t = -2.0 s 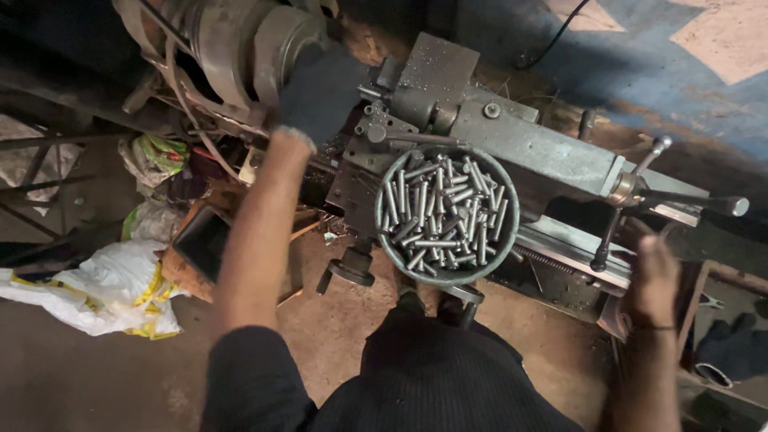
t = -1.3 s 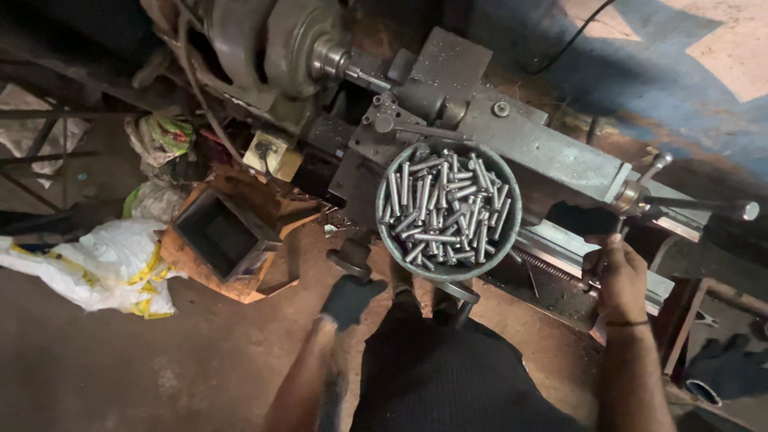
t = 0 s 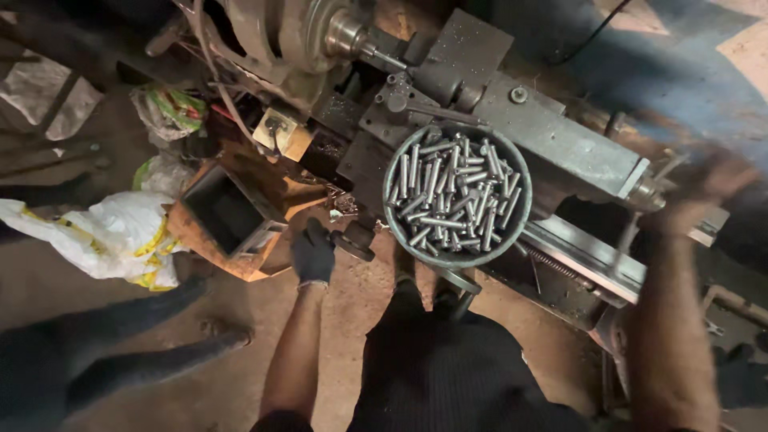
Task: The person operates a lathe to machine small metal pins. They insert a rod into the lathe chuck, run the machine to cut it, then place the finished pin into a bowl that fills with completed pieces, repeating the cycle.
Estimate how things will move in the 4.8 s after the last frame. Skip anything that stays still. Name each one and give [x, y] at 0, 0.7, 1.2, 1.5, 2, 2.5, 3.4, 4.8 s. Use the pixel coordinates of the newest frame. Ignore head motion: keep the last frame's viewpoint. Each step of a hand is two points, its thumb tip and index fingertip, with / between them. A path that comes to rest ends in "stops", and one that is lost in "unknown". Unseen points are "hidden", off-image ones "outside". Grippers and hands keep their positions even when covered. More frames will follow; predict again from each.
steel pin: hidden [417, 196] [409, 140] [406, 111] [401, 70] [402, 65] [385, 57] [385, 57]
left hand: [330, 226]/[314, 223] [421, 205]/[423, 186] [386, 28]/[386, 13] [383, 48]/[397, 48] [382, 52]/[398, 56] [385, 48]/[395, 52] [381, 266]/[377, 266] [330, 223]/[325, 230]
right hand: [705, 165]/[709, 141] [707, 171]/[710, 158] [658, 182]/[667, 161] [636, 187]/[662, 168] [617, 230]/[622, 224] outside/[730, 318] [625, 228]/[596, 240] [692, 145]/[697, 151]

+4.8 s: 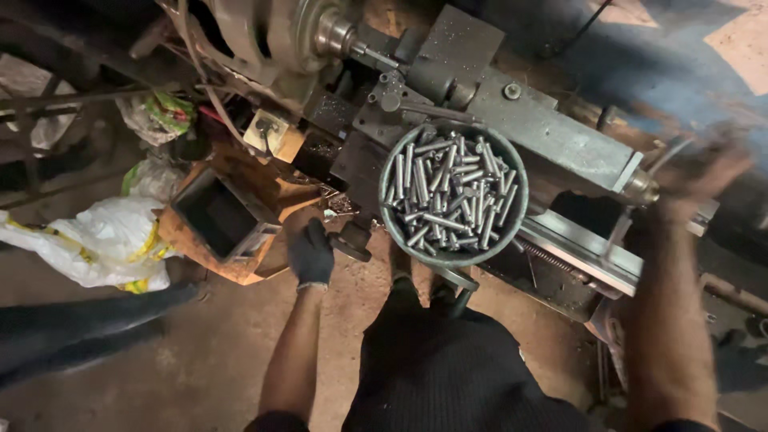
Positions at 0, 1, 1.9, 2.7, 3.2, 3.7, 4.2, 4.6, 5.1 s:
left hand: [325, 225]/[321, 232] [423, 202]/[432, 201] [378, 50]/[381, 51] [341, 105]/[336, 97] [373, 263]/[367, 267] [358, 247]/[341, 234] [347, 235]/[356, 231] [332, 223]/[311, 207] [472, 180]/[479, 164]
right hand: [685, 138]/[690, 144] [682, 179]/[714, 143] [631, 195]/[643, 185] [624, 229]/[595, 236] [624, 234]/[594, 241] [619, 235]/[592, 242] [606, 229]/[595, 248] [672, 156]/[678, 157] [706, 171]/[761, 143]

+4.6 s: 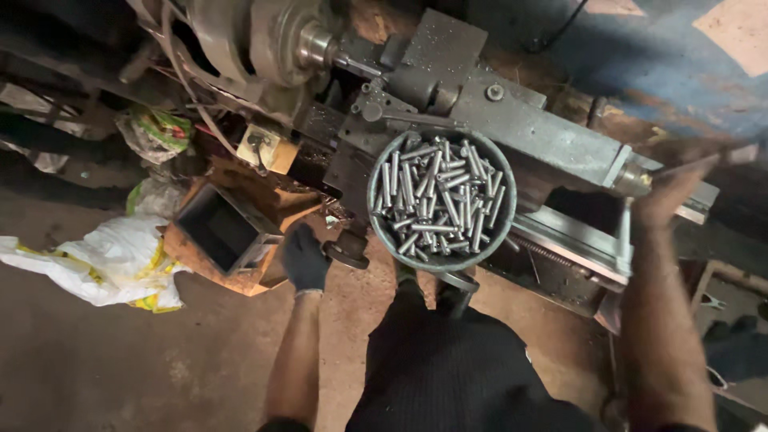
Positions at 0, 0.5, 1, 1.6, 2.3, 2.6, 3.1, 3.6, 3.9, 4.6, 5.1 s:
steel pin: hidden hidden hidden [316, 118] [376, 67] [375, 70] [360, 66] stops
left hand: [325, 233]/[302, 219] [449, 188]/[455, 172] [436, 202]/[440, 182] [350, 123]/[361, 116] [352, 55]/[351, 55] [351, 55]/[350, 54] [341, 82]/[346, 67] [332, 260]/[336, 252] [367, 276]/[363, 271] [341, 254]/[314, 243] [316, 246]/[313, 246]
right hand: [660, 148]/[667, 148] [693, 162]/[745, 131] [677, 163]/[689, 155] [648, 187]/[657, 160] [626, 182]/[641, 162] [621, 196]/[628, 191] [628, 234]/[620, 222] [600, 224]/[580, 236] [585, 225]/[577, 233] [577, 230]/[576, 233] [653, 158]/[644, 148]

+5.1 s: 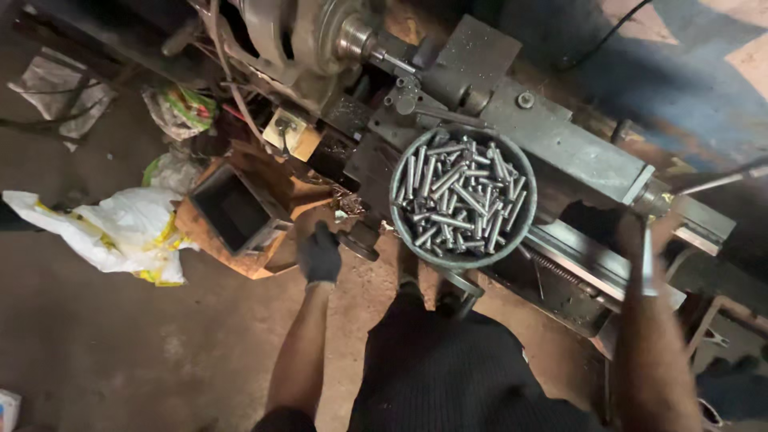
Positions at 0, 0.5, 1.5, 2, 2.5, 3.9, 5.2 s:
steel pin: hidden hidden hidden [408, 53] [410, 61] [394, 60] [394, 60]
left hand: [332, 232]/[329, 232] [440, 189]/[443, 149] [463, 179]/[464, 173] [409, 84]/[413, 93] [396, 48]/[408, 49] [354, 246]/[343, 262] [337, 235]/[329, 235]
right hand: [677, 180]/[668, 170] [699, 187]/[726, 167] [638, 215]/[634, 208] [641, 217]/[639, 209] [633, 217]/[641, 215] [680, 245]/[637, 262] [626, 187]/[633, 182]

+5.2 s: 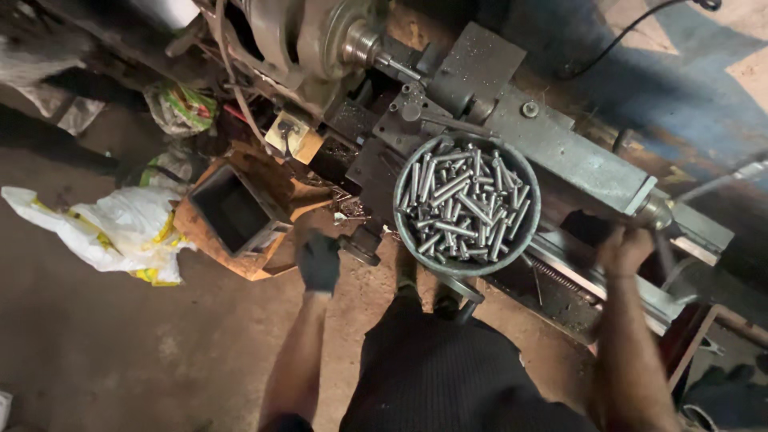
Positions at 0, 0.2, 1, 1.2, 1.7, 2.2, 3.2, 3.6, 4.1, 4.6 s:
steel pin: hidden hidden hidden hidden [421, 67] [406, 75] [399, 69] stops
left hand: [339, 240]/[331, 240] [328, 214]/[327, 216] [442, 213]/[436, 198] [430, 181]/[438, 169] [406, 53]/[415, 54] [395, 62]/[409, 64] [376, 264]/[371, 270] [336, 239]/[343, 246] [346, 236]/[334, 235] [322, 223]/[321, 230]
right hand: [627, 198]/[634, 194] [728, 155]/[733, 144] [649, 214]/[660, 196] [642, 225]/[651, 211] [629, 224]/[635, 227] [684, 254]/[655, 278] [643, 256]/[607, 268] [641, 257]/[604, 266] [629, 255]/[602, 264] [698, 202]/[679, 185]

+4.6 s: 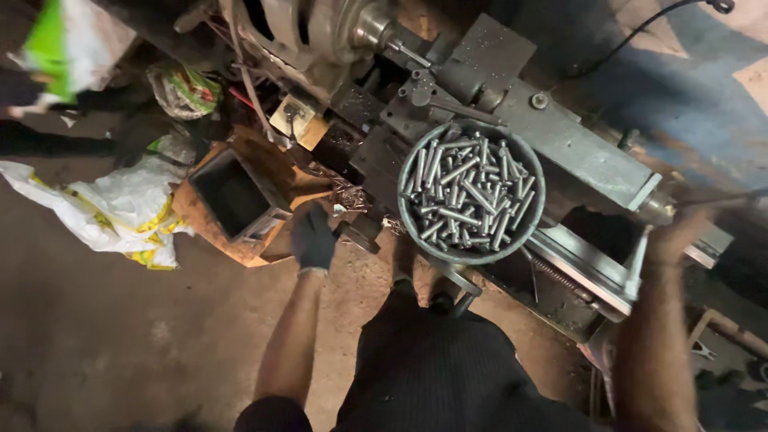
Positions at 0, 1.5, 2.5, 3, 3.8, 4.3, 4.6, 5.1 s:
left hand: [326, 204]/[325, 213] [421, 34]/[422, 34] [402, 52]/[403, 54] [343, 220]/[343, 238] [379, 248]/[346, 224] [351, 232]/[353, 248] [347, 206]/[334, 194] [495, 199]/[497, 188]
right hand: [704, 197]/[685, 181] [637, 222]/[638, 225] [681, 262]/[643, 262] [642, 245]/[605, 254] [640, 246]/[602, 253] [612, 227]/[614, 236] outside/[764, 143] [717, 206]/[750, 178]

